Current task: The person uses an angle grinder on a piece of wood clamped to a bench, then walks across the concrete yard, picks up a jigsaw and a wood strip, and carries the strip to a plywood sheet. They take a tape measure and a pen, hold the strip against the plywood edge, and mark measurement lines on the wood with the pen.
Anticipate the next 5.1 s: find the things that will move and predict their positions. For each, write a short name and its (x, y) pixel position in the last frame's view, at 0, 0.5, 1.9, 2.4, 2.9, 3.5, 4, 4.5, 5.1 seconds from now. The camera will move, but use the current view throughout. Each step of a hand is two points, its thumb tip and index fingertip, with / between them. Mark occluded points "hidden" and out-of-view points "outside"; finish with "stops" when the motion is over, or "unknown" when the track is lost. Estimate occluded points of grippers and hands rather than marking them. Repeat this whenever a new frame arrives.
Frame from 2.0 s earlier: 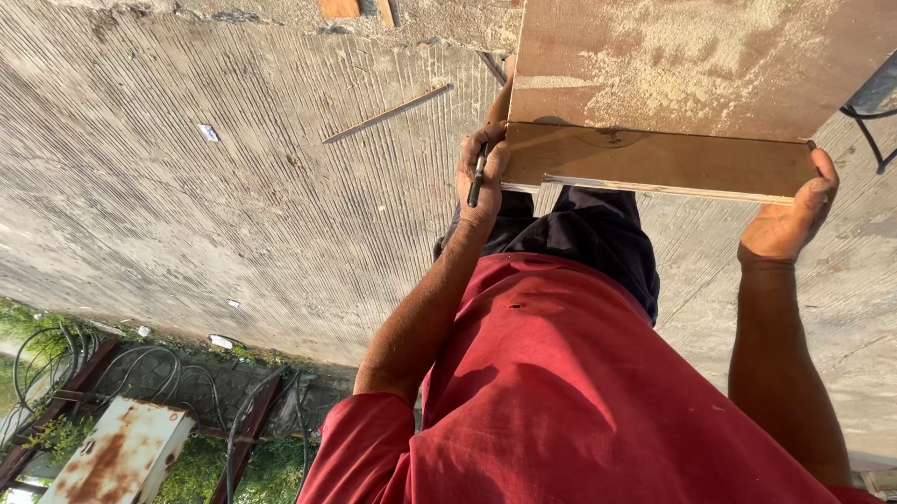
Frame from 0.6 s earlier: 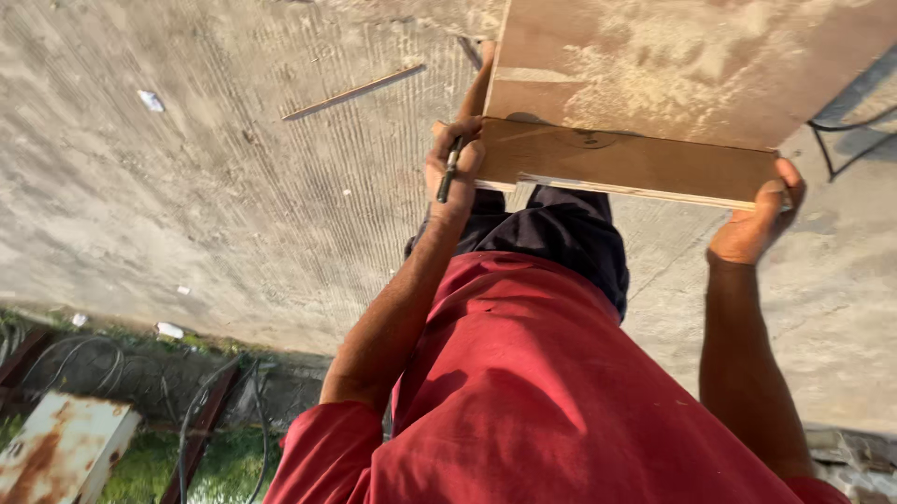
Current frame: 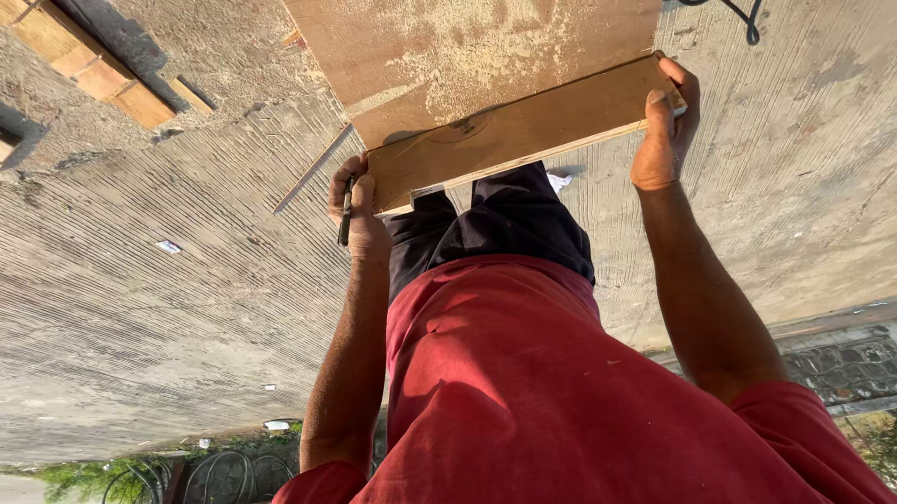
notched plywood strip: (519, 134) (514, 136) (513, 134) (526, 128) (534, 126) (529, 127) (515, 130) (500, 130) (502, 129)
black pen: (346, 211) (333, 212) (333, 210) (344, 199) (352, 197) (319, 212) (560, 60) (581, 91) (517, 104)
left hand: (366, 181)/(361, 161) (356, 182)/(351, 164) (356, 180)/(347, 159) (365, 170)/(355, 151) (369, 172)/(363, 152) (324, 166)/(327, 147) (589, 68)/(585, 56) (601, 84)/(621, 70) (535, 105)/(544, 93)
right hand: (655, 99)/(664, 65) (645, 110)/(652, 75) (645, 99)/(674, 69) (650, 92)/(653, 81) (598, 99)/(622, 91) (585, 104)/(610, 83) (556, 108)/(590, 99) (546, 101)/(582, 99) (546, 106)/(579, 102)

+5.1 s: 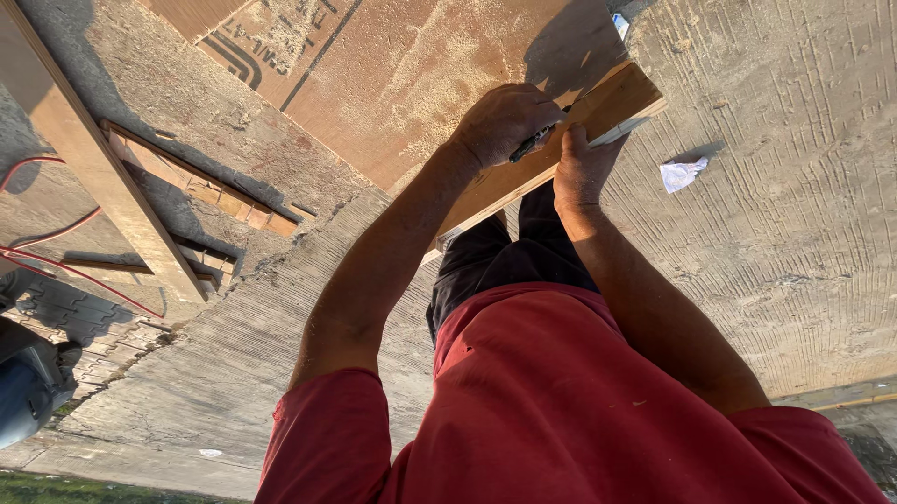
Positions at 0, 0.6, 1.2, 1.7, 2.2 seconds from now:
notched plywood strip: (541, 158) (534, 161) (543, 156) (556, 148) (567, 126)
black pen: (535, 139) (480, 178) (422, 218) (413, 221) (444, 205)
left hand: (553, 132)/(557, 120) (497, 170)/(505, 157) (439, 213)/(440, 203) (429, 218)/(430, 207) (472, 207)/(455, 184)
right hand: (573, 126)/(619, 105) (578, 121)/(626, 100) (588, 128)/(622, 97) (598, 122)/(626, 88) (598, 101)/(640, 63)

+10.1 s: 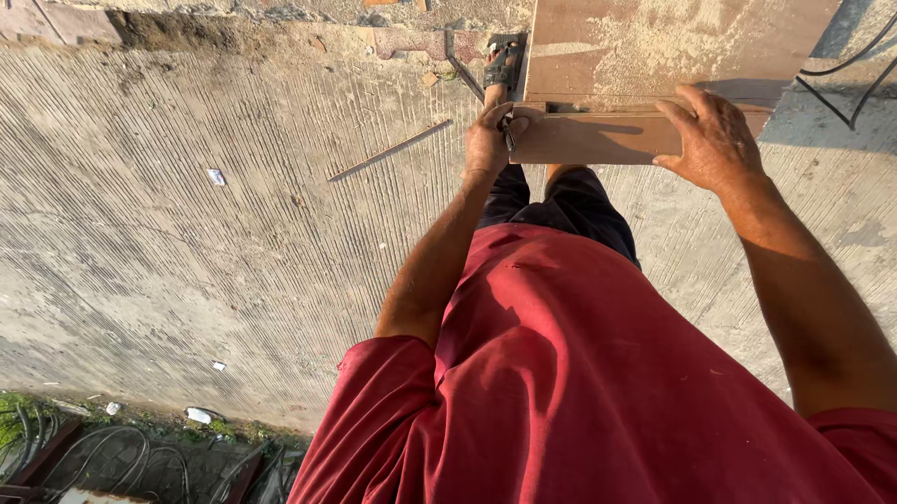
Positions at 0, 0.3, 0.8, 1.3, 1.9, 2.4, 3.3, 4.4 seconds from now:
black pen: (506, 130) (512, 128) (510, 127) (516, 134) (516, 139) (515, 138) (505, 131) (531, 87)
left hand: (530, 115)/(513, 95) (534, 115)/(517, 97) (529, 113)/(513, 95) (531, 116)/(516, 100) (530, 119)/(516, 103) (531, 119)/(516, 104) (525, 122)/(510, 106) (545, 99)/(541, 96)
right hand: (656, 170)/(661, 106) (672, 148)/(655, 120) (671, 149)/(653, 123) (673, 155)/(658, 127) (672, 163)/(657, 127) (673, 158)/(658, 128) (645, 147)/(627, 128) (615, 168)/(609, 130)

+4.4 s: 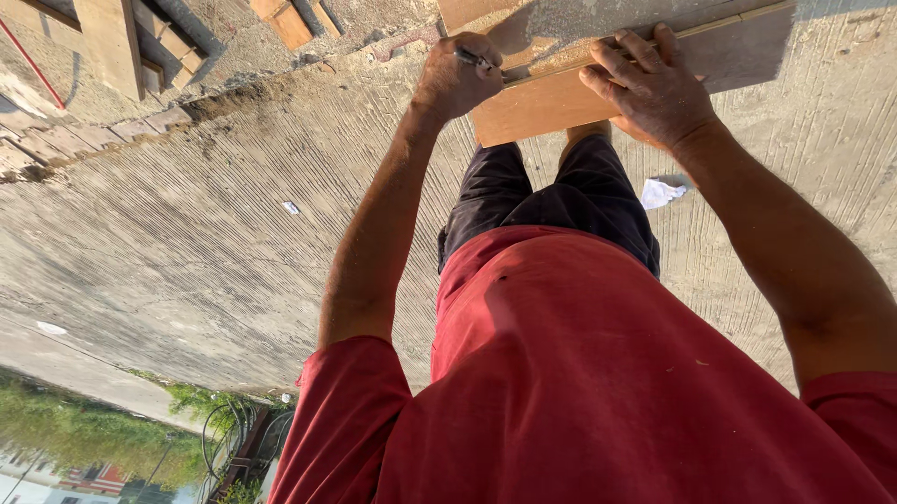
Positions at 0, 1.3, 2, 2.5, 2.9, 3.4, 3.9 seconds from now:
notched plywood strip: (626, 78) (622, 86) (622, 82) (622, 80) (623, 78) (623, 112) outside
black pen: (478, 60) (483, 55) (480, 38) (483, 40) (481, 38) (366, 125) (451, 225)
left hand: (497, 69)/(493, 66) (491, 77)/(490, 71) (495, 65)/(492, 54) (492, 72)/(491, 62) (490, 67)/(489, 57) (391, 116)/(389, 106) (463, 212)/(464, 202)
right hand: (613, 116)/(589, 76) (608, 112)/(586, 78) (608, 113)/(584, 78) (607, 112)/(582, 77) (606, 110)/(583, 77) (623, 143)/(590, 107) outside

